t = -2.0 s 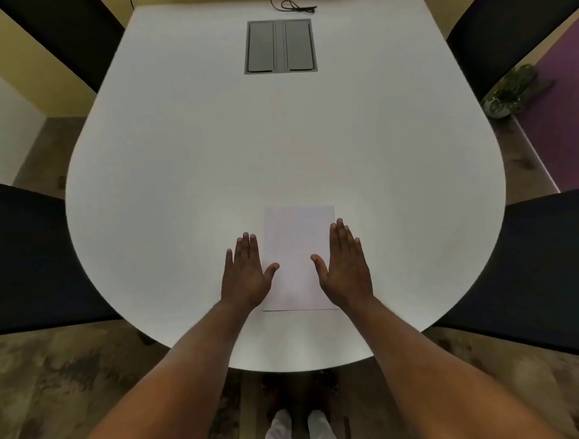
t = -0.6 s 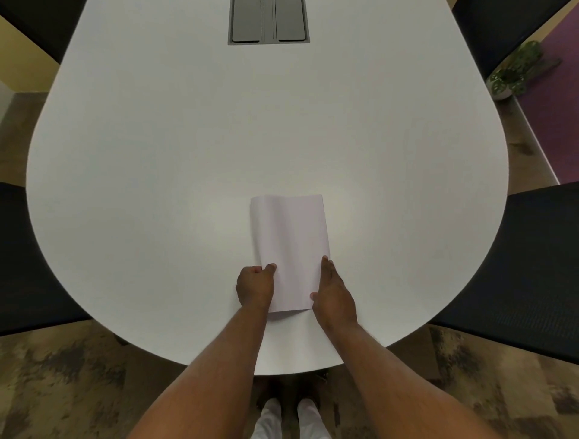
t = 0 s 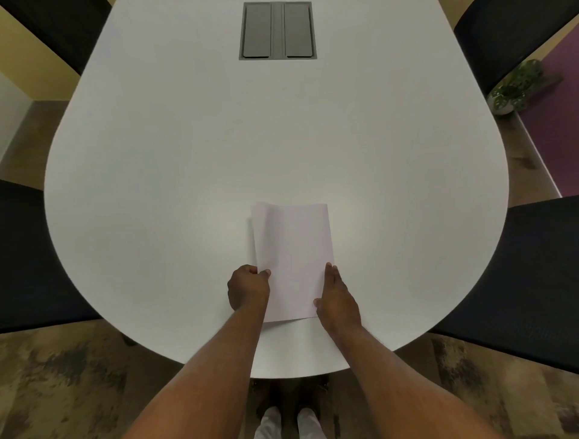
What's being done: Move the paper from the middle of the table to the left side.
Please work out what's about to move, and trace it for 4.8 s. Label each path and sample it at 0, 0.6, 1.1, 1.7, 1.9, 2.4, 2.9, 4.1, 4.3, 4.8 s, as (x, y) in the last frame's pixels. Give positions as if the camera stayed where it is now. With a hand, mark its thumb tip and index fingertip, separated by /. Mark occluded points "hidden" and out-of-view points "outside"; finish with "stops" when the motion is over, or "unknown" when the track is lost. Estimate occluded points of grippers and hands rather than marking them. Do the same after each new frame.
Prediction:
white paper sheet: (295, 261) (288, 264) (255, 263) (121, 233) (67, 225) outside outside outside outside outside
left hand: (266, 271)/(261, 275) (264, 268)/(264, 254) (209, 287)/(213, 266) (52, 254)/(67, 255) outside/(11, 239) outside outside outside outside outside
right hand: (318, 297)/(333, 262) (328, 258)/(337, 258) (292, 263)/(291, 256) (186, 209)/(187, 227) (143, 202)/(145, 218) (24, 184)/(25, 183) outside outside outside outside

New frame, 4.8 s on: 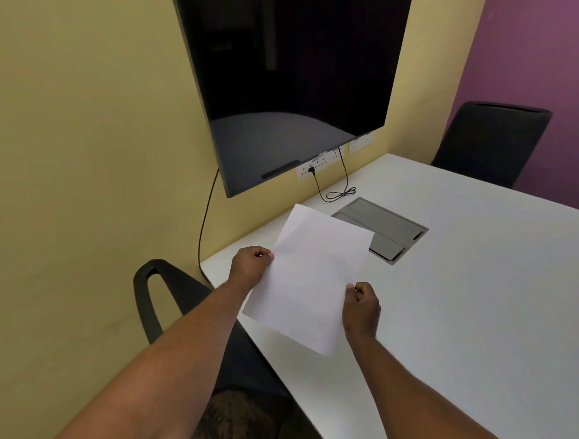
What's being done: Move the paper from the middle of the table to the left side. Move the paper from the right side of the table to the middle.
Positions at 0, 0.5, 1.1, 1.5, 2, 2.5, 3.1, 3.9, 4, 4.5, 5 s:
white paper sheet: (310, 276) (303, 273) (305, 300) (302, 304) (303, 306) (303, 304) (298, 303) stops
left hand: (271, 255)/(272, 259) (279, 247)/(280, 250) (287, 272)/(287, 275) (285, 282)/(283, 281) (283, 281)/(286, 278) (285, 280)/(285, 276) (293, 275)/(290, 274) (345, 336)/(329, 309) (356, 350)/(338, 318) outside/(450, 409) outside
right hand: (353, 287)/(350, 293) (330, 284)/(328, 290) (324, 304)/(323, 310) (323, 306)/(323, 314) (323, 307)/(324, 314) (323, 304)/(324, 312) (334, 305)/(339, 311) (412, 360)/(430, 336) (426, 375)/(444, 345) outside outside

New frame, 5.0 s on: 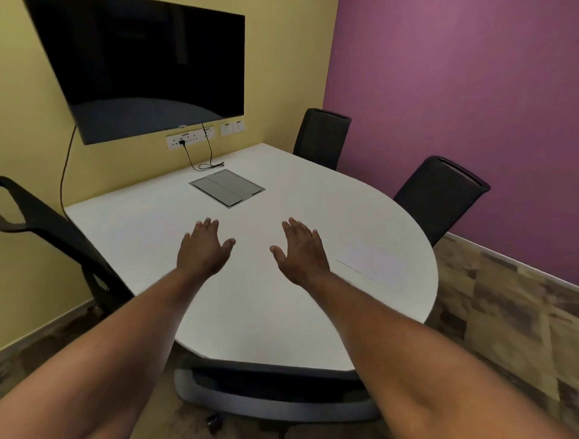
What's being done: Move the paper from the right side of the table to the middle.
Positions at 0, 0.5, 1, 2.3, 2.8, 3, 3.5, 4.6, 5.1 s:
white paper sheet: (371, 265) (371, 265) (371, 265) (366, 274) (367, 275) (369, 274) (369, 261) (358, 229) (349, 241)
left hand: (230, 239)/(213, 220) (298, 250)/(277, 234) (355, 237)/(336, 229) (381, 264)/(370, 271) (375, 259)/(362, 270) (375, 257)/(366, 263) (383, 239)/(379, 239) (366, 219)/(360, 218) (341, 223)/(342, 230)
right hand: (277, 244)/(288, 221) (350, 257)/(355, 236) (390, 244)/(391, 229) (383, 254)/(381, 243) (387, 258)/(382, 245) (387, 257)/(382, 245) (388, 236)/(384, 235) (390, 211)/(393, 212) (385, 225)/(390, 226)

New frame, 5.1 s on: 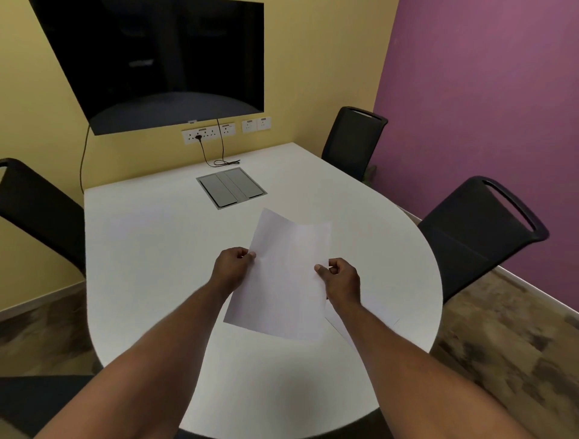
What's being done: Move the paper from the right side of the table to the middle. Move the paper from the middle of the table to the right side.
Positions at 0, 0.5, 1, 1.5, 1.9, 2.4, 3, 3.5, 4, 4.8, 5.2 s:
white paper sheet: (283, 276) (231, 312) (206, 319) (203, 322) (207, 328) (207, 333) stops
left hand: (250, 255)/(252, 264) (205, 280)/(204, 289) (176, 291)/(172, 296) (179, 304)/(174, 308) (183, 314)/(177, 317) (183, 316)/(180, 315) (181, 309)/(179, 307) (184, 298)/(185, 295) (236, 279)/(238, 274) (344, 289)/(341, 288) (338, 288)/(336, 289)
right hand: (315, 268)/(324, 270) (274, 319)/(280, 325) (240, 319)/(249, 323) (229, 320)/(236, 324) (230, 323)/(237, 324) (230, 331)/(238, 329) (231, 330)/(242, 325) (237, 316)/(250, 311) (295, 315)/(309, 306) (396, 289)/(405, 279) (395, 270)/(399, 263)

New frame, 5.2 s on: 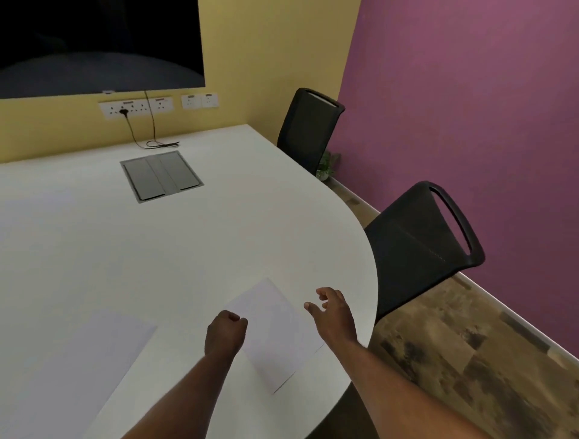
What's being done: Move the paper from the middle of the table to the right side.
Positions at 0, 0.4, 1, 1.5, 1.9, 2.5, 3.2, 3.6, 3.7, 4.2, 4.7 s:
white paper sheet: (274, 333) (274, 333) (272, 330) (277, 329) (278, 329) (274, 329) (267, 304) (275, 275) (285, 270) (327, 243) (359, 227)
left hand: (241, 323)/(239, 323) (250, 335)/(238, 338) (262, 338)/(242, 347) (269, 328)/(261, 339) (269, 327)/(259, 338) (254, 332)/(249, 342) (254, 306)/(258, 303) (260, 287)/(264, 284) (267, 283)/(272, 279) (322, 259)/(317, 258) (364, 242)/(340, 238)
right hand: (308, 303)/(315, 293) (298, 296)/(299, 289) (294, 314)/(295, 302) (298, 319)/(298, 306) (300, 319)/(300, 306) (298, 317)/(299, 305) (291, 286)/(293, 276) (302, 257)/(302, 249) (307, 247)/(308, 237) (341, 216)/(335, 202) (366, 199)/(359, 194)

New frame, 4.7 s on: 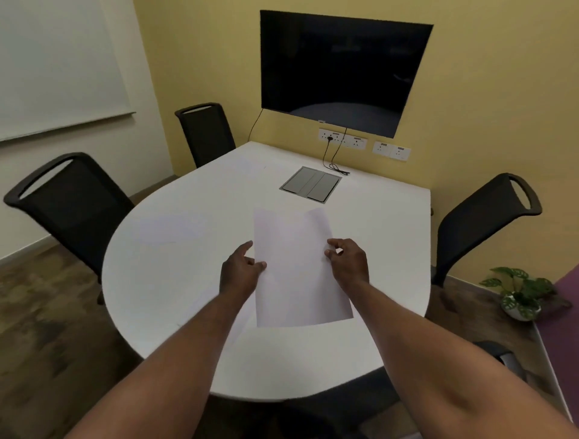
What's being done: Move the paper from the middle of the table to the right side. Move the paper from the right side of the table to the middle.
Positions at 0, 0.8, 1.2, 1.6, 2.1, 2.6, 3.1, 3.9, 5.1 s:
white paper sheet: (297, 268) (327, 288) (333, 301) (330, 314) (327, 320) stops
left hand: (264, 266)/(252, 245) (305, 290)/(299, 278) (314, 304)/(307, 296) (310, 312)/(304, 305) (310, 319)/(302, 311) (310, 318)/(299, 311) (321, 306)/(300, 290) (273, 307)/(254, 279) (199, 280)/(193, 261)
right hand: (329, 253)/(328, 244) (352, 269)/(347, 260) (356, 283)/(352, 275) (353, 299)/(350, 292) (350, 304)/(347, 298) (349, 302)/(347, 297) (357, 290)/(358, 273) (332, 277)/(342, 256) (254, 283)/(274, 273)

